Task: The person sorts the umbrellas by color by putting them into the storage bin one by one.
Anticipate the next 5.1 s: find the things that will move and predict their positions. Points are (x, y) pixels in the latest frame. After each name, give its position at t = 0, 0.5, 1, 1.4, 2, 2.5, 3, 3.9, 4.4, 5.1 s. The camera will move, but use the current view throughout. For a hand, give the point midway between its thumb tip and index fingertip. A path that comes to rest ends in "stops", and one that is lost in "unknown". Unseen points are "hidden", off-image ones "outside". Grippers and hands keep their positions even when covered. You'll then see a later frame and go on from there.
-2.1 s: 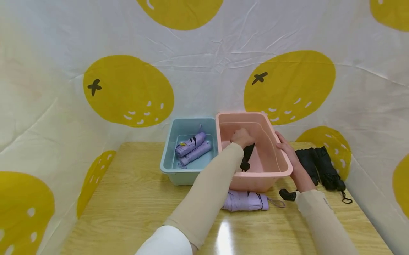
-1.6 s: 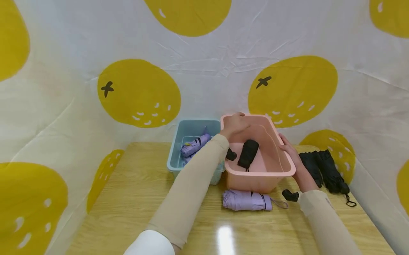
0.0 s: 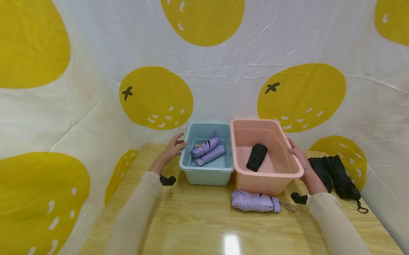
black folded umbrella with loop strap: (321, 173) (321, 173) (321, 173) (317, 174) (315, 174) (310, 174) (313, 163) (282, 133) (265, 133) (254, 139)
right hand: (288, 142) (287, 142) (295, 143) (313, 158) (316, 169) (310, 167) (313, 156) (279, 125) (259, 127) (248, 139)

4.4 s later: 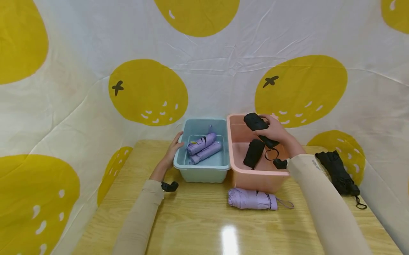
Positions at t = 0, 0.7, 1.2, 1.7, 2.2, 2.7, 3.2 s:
black folded umbrella with loop strap: (261, 130) (251, 136) (245, 142) (244, 149) stops
right hand: (256, 123) (245, 136) (239, 141) (243, 142) (241, 134) (244, 121) (262, 121)

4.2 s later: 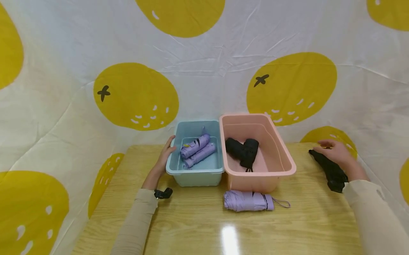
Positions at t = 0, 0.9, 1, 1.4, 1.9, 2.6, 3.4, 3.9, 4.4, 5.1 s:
large loosely folded black umbrella: (332, 170) (330, 169) (329, 168) (324, 168) (318, 149) (282, 132) (257, 131) (249, 132) (245, 137) (245, 141)
right hand: (318, 145) (333, 160) (332, 163) (327, 159) (321, 139) (279, 123) (254, 126) (243, 128) (240, 134) (240, 137)

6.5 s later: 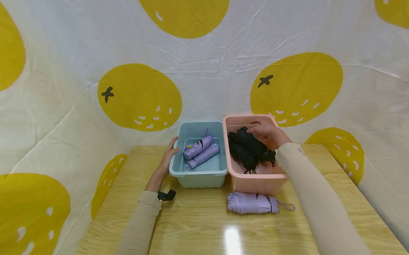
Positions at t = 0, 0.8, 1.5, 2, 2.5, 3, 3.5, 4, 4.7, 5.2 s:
lavender folded umbrella: (252, 203) (252, 203) (252, 203) (252, 205) (256, 206) (290, 212) (315, 204) (314, 181) (311, 178) (316, 168)
right hand: (248, 128) (242, 130) (232, 186) (230, 208) (239, 212) (276, 216) (300, 197) (303, 168) (307, 167) (311, 156)

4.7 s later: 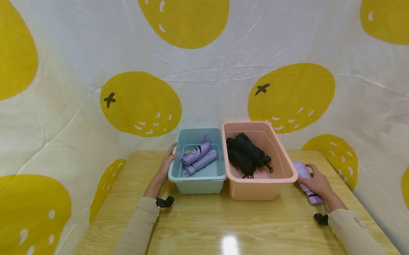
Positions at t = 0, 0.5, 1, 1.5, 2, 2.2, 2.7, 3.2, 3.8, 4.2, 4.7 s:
lavender folded umbrella: (308, 183) (312, 173) (318, 151) (289, 131) (244, 126) (229, 126) (202, 130) (199, 140) (196, 142) (192, 147) (192, 147)
right hand: (304, 172) (307, 160) (313, 137) (282, 117) (237, 112) (222, 113) (197, 122) (195, 134) (192, 137) (188, 141) (188, 141)

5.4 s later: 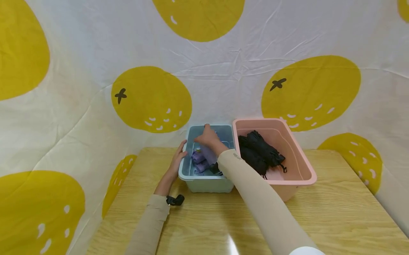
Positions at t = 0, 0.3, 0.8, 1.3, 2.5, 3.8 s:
right hand: (198, 132) (197, 128) (200, 122) (208, 123) (285, 130) (297, 143)

